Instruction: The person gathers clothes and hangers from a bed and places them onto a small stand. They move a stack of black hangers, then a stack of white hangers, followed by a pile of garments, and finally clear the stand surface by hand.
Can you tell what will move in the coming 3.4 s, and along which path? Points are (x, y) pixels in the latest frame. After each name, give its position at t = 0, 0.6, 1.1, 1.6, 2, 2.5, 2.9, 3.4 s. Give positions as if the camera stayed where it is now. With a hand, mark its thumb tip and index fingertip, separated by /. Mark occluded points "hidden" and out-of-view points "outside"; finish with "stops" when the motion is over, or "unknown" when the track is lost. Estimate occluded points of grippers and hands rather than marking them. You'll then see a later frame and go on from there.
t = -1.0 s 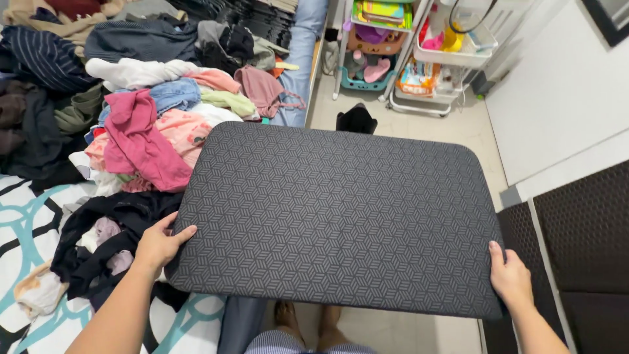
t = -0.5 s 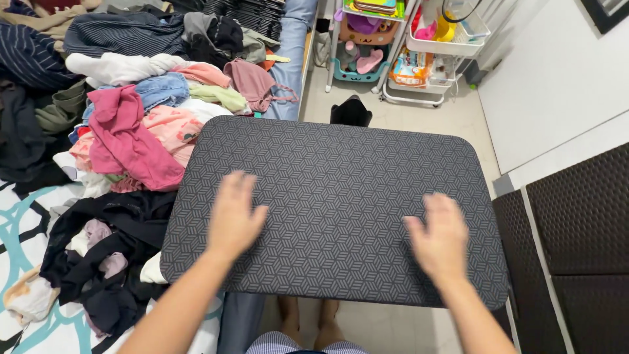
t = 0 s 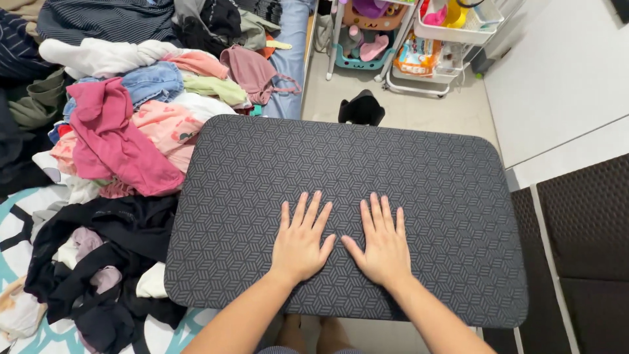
left hand: (335, 235)/(329, 201) (248, 147)/(228, 134) (298, 188)/(283, 162) (281, 257)/(268, 230) (161, 255)/(120, 242) (305, 174)/(289, 145) (344, 168)/(343, 141) (354, 225)/(349, 188)
right hand: (344, 238)/(366, 201) (480, 160)/(523, 158) (425, 189)/(450, 172) (367, 250)/(391, 223) (513, 270)/(559, 276) (402, 175)/(430, 150) (358, 183)/(386, 155) (407, 240)/(433, 211)

